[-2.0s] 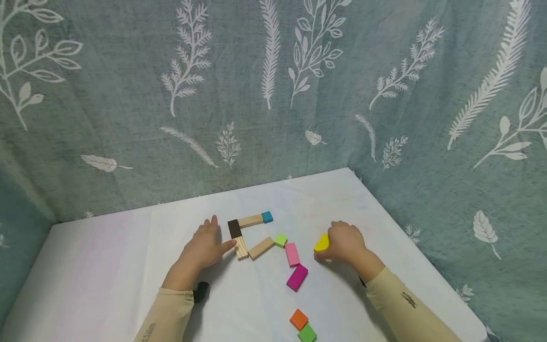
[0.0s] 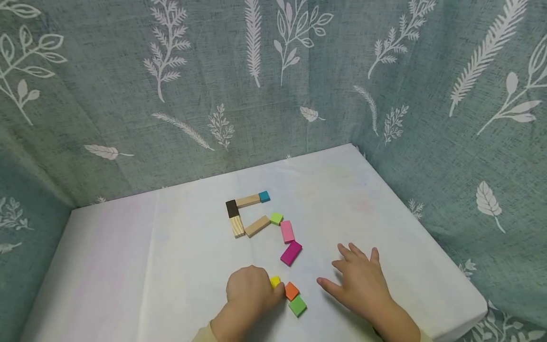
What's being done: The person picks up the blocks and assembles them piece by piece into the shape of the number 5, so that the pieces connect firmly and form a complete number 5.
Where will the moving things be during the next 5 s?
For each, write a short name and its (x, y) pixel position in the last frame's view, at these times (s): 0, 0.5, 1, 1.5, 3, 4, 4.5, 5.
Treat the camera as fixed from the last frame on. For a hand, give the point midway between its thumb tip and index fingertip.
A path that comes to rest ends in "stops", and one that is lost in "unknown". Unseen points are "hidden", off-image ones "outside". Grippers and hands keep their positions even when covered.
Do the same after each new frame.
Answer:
yellow rectangular block: (273, 282) (282, 278) (283, 271) (282, 268) (278, 271) stops
orange square block: (291, 291) (291, 291) (291, 291) (291, 291) (286, 301) (251, 277) (255, 275) (258, 273)
left hand: (264, 290) (271, 286) (273, 278) (274, 276) (271, 301) (242, 275) (249, 273) (250, 271)

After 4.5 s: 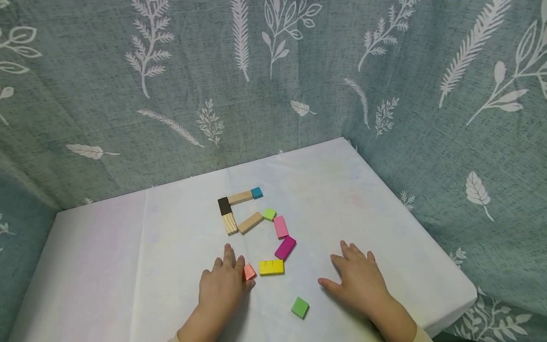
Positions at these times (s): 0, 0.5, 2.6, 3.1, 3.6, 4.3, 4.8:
green square block: (300, 307) (300, 307) (209, 271) (231, 259) (232, 258) hidden hidden
left hand: (242, 271) (244, 269) (209, 282) (226, 265) (224, 268) (243, 267) (246, 273)

